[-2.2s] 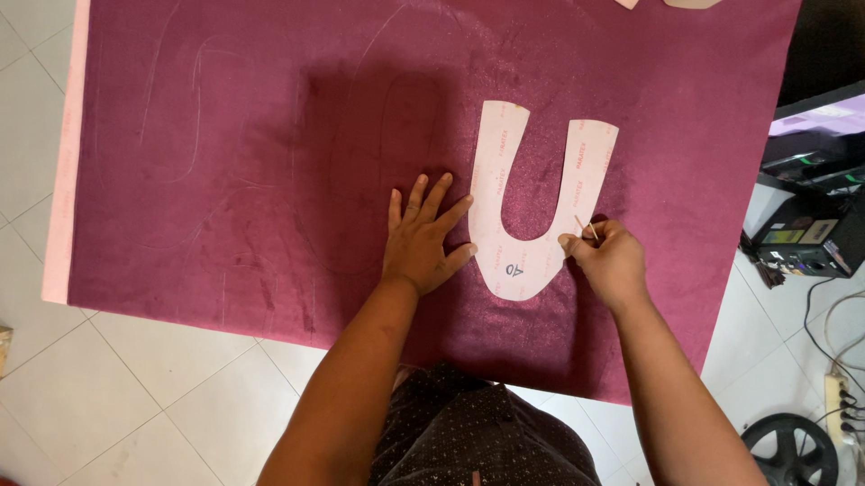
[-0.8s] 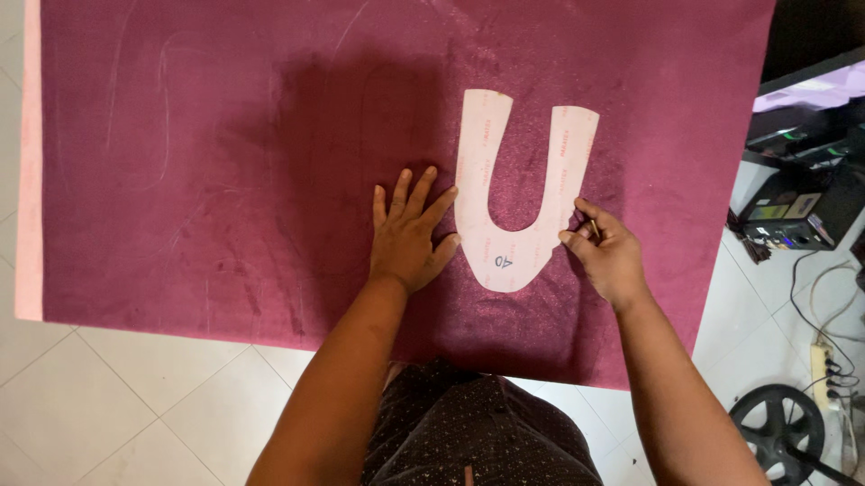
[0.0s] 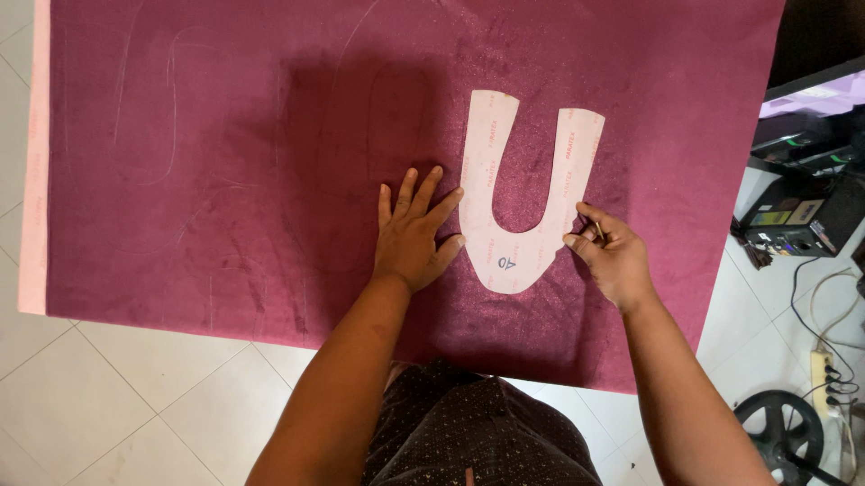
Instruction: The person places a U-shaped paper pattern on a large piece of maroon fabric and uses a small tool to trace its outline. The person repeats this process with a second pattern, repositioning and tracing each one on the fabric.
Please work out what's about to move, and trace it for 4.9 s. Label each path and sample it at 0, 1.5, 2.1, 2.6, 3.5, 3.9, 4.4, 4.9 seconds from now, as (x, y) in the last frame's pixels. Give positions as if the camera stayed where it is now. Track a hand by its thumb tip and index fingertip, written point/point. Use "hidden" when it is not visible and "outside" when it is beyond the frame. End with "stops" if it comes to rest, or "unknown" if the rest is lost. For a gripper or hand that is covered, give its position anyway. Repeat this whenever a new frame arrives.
thin gold tracing pen: (599, 231) (590, 233) (598, 232) (597, 225) (485, 222) (485, 232) (493, 189) (505, 131)
left hand: (463, 241)/(462, 191) (462, 242)/(457, 193) (497, 303)/(498, 240) (496, 295)/(501, 239) (498, 300)/(496, 282) (512, 291)/(515, 257) (507, 268)/(511, 243) (495, 255)/(502, 210)
right hand: (562, 236)/(572, 199) (558, 238)/(574, 201) (564, 245)/(587, 202) (574, 241)/(588, 209) (475, 222)/(480, 227) (482, 232)/(479, 231) (494, 188)/(491, 183) (503, 138)/(505, 133)

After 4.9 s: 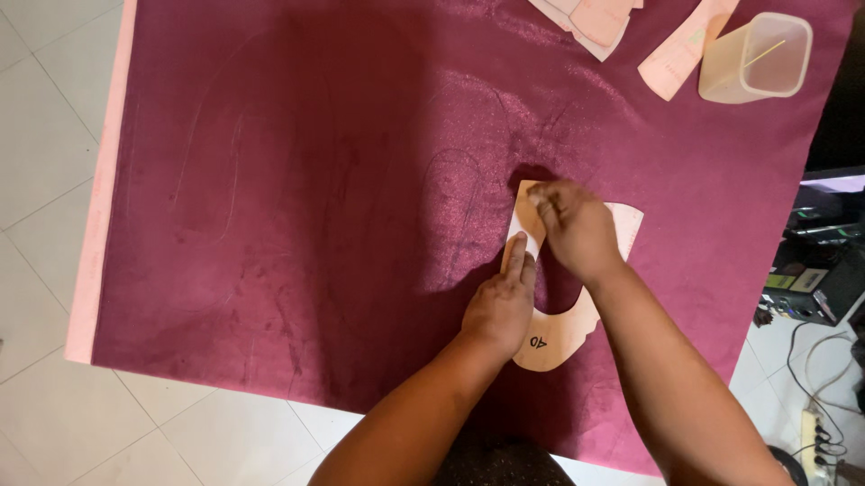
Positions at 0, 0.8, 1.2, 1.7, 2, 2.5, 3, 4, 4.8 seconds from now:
thin gold tracing pen: (537, 193) (538, 184) (545, 194) (559, 201) (558, 200) (573, 200) (543, 255) (553, 232) (534, 307)
left hand: (514, 307)/(523, 262) (522, 275)/(535, 225) (513, 286)/(535, 233) (508, 289)/(531, 237) (507, 282)/(533, 234) (497, 290)/(530, 229) (500, 319)/(531, 226) (500, 316)/(526, 222) (499, 277)/(521, 219)
right hand: (534, 200)/(536, 195) (539, 186)/(542, 181) (550, 201)/(551, 192) (556, 206)/(555, 201) (556, 205)/(555, 200) (575, 204)/(581, 203) (545, 260)/(545, 254) (555, 240)/(554, 234) (542, 315)/(534, 304)

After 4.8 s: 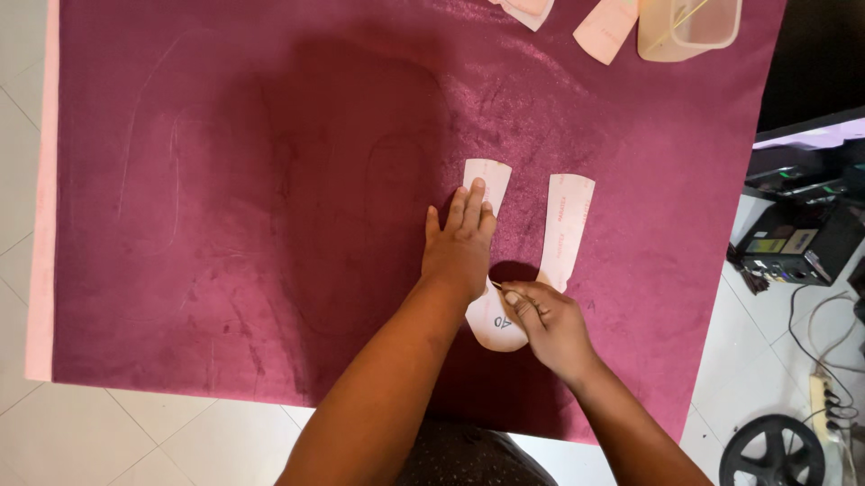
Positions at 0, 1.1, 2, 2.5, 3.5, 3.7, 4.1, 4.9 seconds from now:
thin gold tracing pen: (508, 292) (542, 277) (552, 254) (558, 202) (559, 179) (564, 177) (585, 185) (596, 187)
left hand: (471, 265)/(488, 204) (460, 254)/(484, 191) (478, 244)/(482, 197) (485, 245)/(487, 203) (483, 271)/(539, 220) (481, 269)/(541, 218) (482, 273)/(544, 214) (475, 281)/(542, 217)
right hand: (516, 299)/(509, 289) (547, 276)/(549, 274) (555, 258)/(553, 253) (561, 210)/(560, 206) (561, 185)/(559, 182) (561, 182)/(559, 181) (580, 188)/(580, 184) (595, 193)/(595, 191)

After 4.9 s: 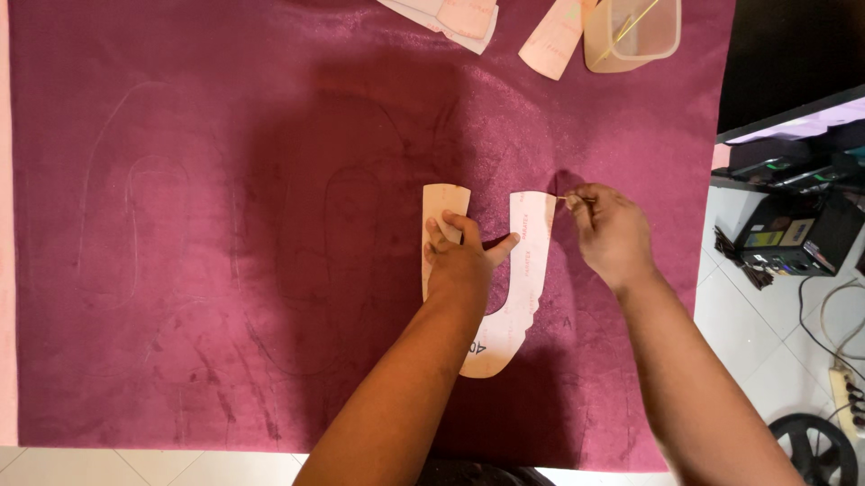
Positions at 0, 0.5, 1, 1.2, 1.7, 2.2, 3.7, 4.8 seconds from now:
thin gold tracing pen: (569, 197) (567, 196) (555, 260) (564, 195) (560, 219) (554, 272) (547, 304) (543, 312)
left hand: (455, 301)/(517, 231) (456, 299)/(515, 231) (458, 304)/(515, 229) (455, 300)/(514, 230) (454, 290)/(514, 229) (483, 315)/(512, 229) (485, 309)/(512, 224) (489, 310)/(515, 224)
right hand: (568, 203)/(569, 201) (570, 202)/(572, 198) (562, 253)/(560, 260) (576, 190)/(569, 194) (568, 224)/(562, 237) (557, 279)/(556, 277) (547, 312)/(546, 311) (553, 305)/(547, 315)

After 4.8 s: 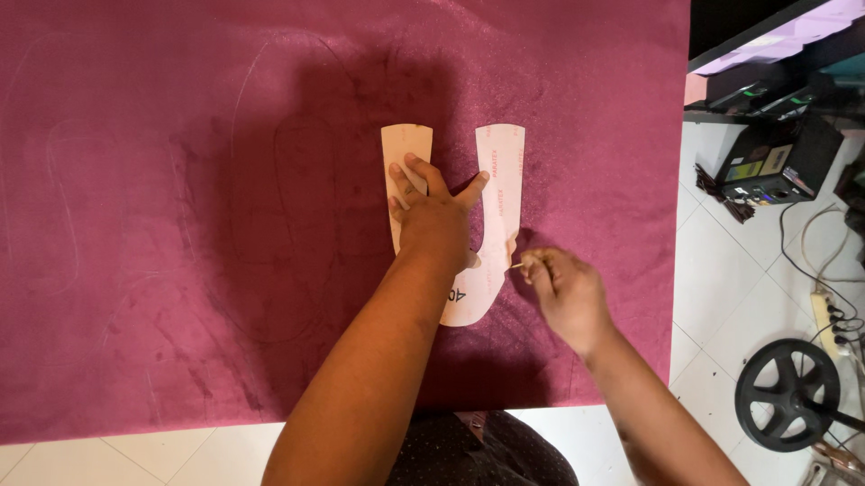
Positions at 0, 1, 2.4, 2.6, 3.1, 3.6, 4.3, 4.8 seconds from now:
thin gold tracing pen: (523, 263) (514, 294) (503, 309) (469, 332) (464, 330) (455, 324) (504, 308) (460, 317)
left hand: (467, 266)/(485, 175) (470, 266)/(488, 173) (473, 264)/(487, 168) (471, 264)/(487, 167) (474, 262)/(472, 158) (475, 262)/(464, 157) (474, 262)/(463, 158) (418, 216)/(444, 164)
right hand: (532, 254)/(528, 266) (518, 300)/(519, 295) (506, 309)/(504, 311) (478, 344)/(477, 341) (473, 340)/(471, 336) (465, 333)/(458, 325) (509, 314)/(509, 310) (462, 320)/(459, 310)

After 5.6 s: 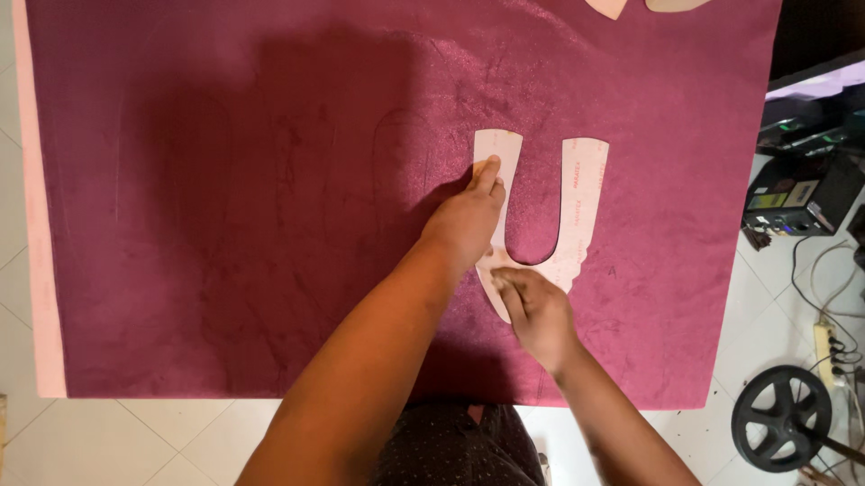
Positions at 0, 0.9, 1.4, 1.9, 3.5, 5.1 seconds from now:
pink U-shaped paper pattern marked 40: (528, 274) (528, 274) (528, 274) (528, 274) (512, 283) (635, 343)
thin gold tracing pen: (497, 277) (494, 312) (532, 332) (583, 279) (576, 262) hidden
left hand: (477, 244)/(498, 183) (484, 274)/(493, 198) (473, 244)/(487, 203) (469, 250)/(484, 215) (484, 283)/(472, 233) outside
right hand: (505, 285)/(501, 276) (505, 325)/(501, 320) (534, 333)/(531, 337) (580, 276)/(581, 273) (548, 250)/(554, 256) (678, 325)/(668, 325)

